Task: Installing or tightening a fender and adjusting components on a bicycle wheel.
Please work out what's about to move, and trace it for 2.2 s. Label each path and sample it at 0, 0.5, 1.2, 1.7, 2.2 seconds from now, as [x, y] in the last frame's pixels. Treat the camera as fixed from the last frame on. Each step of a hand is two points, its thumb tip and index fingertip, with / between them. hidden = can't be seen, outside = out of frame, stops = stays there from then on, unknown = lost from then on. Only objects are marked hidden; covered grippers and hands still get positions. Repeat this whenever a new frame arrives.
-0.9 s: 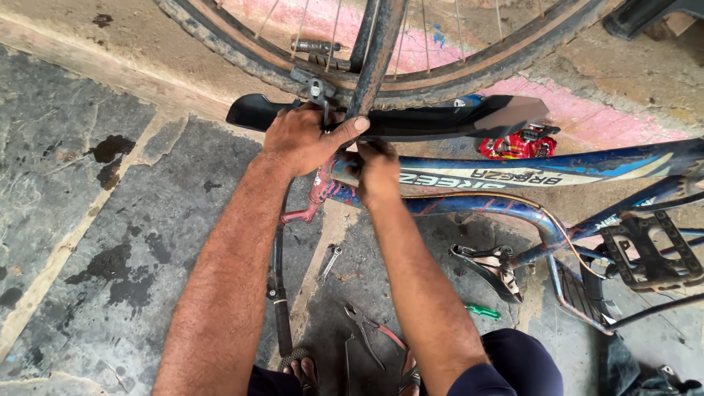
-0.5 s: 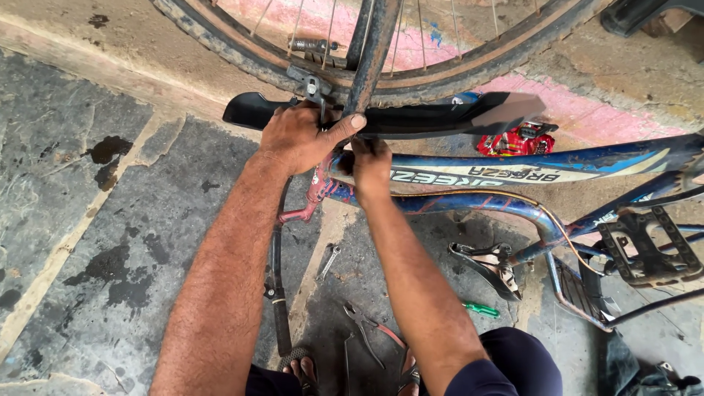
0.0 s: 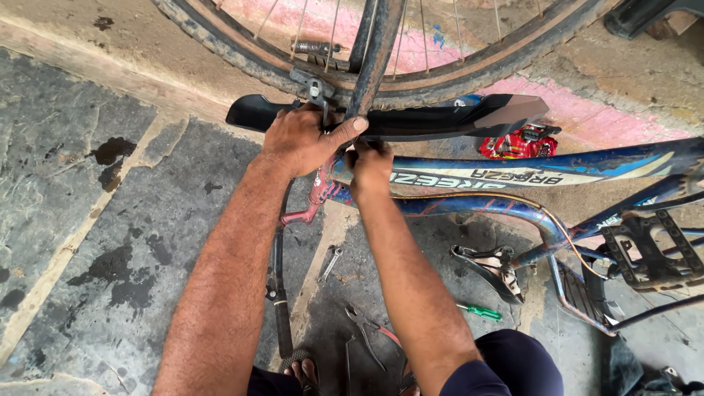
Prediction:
left hand: [364, 128]/[317, 147] [362, 128]/[320, 147] [362, 126]/[323, 142] [361, 127]/[324, 147] [364, 129]/[322, 130]

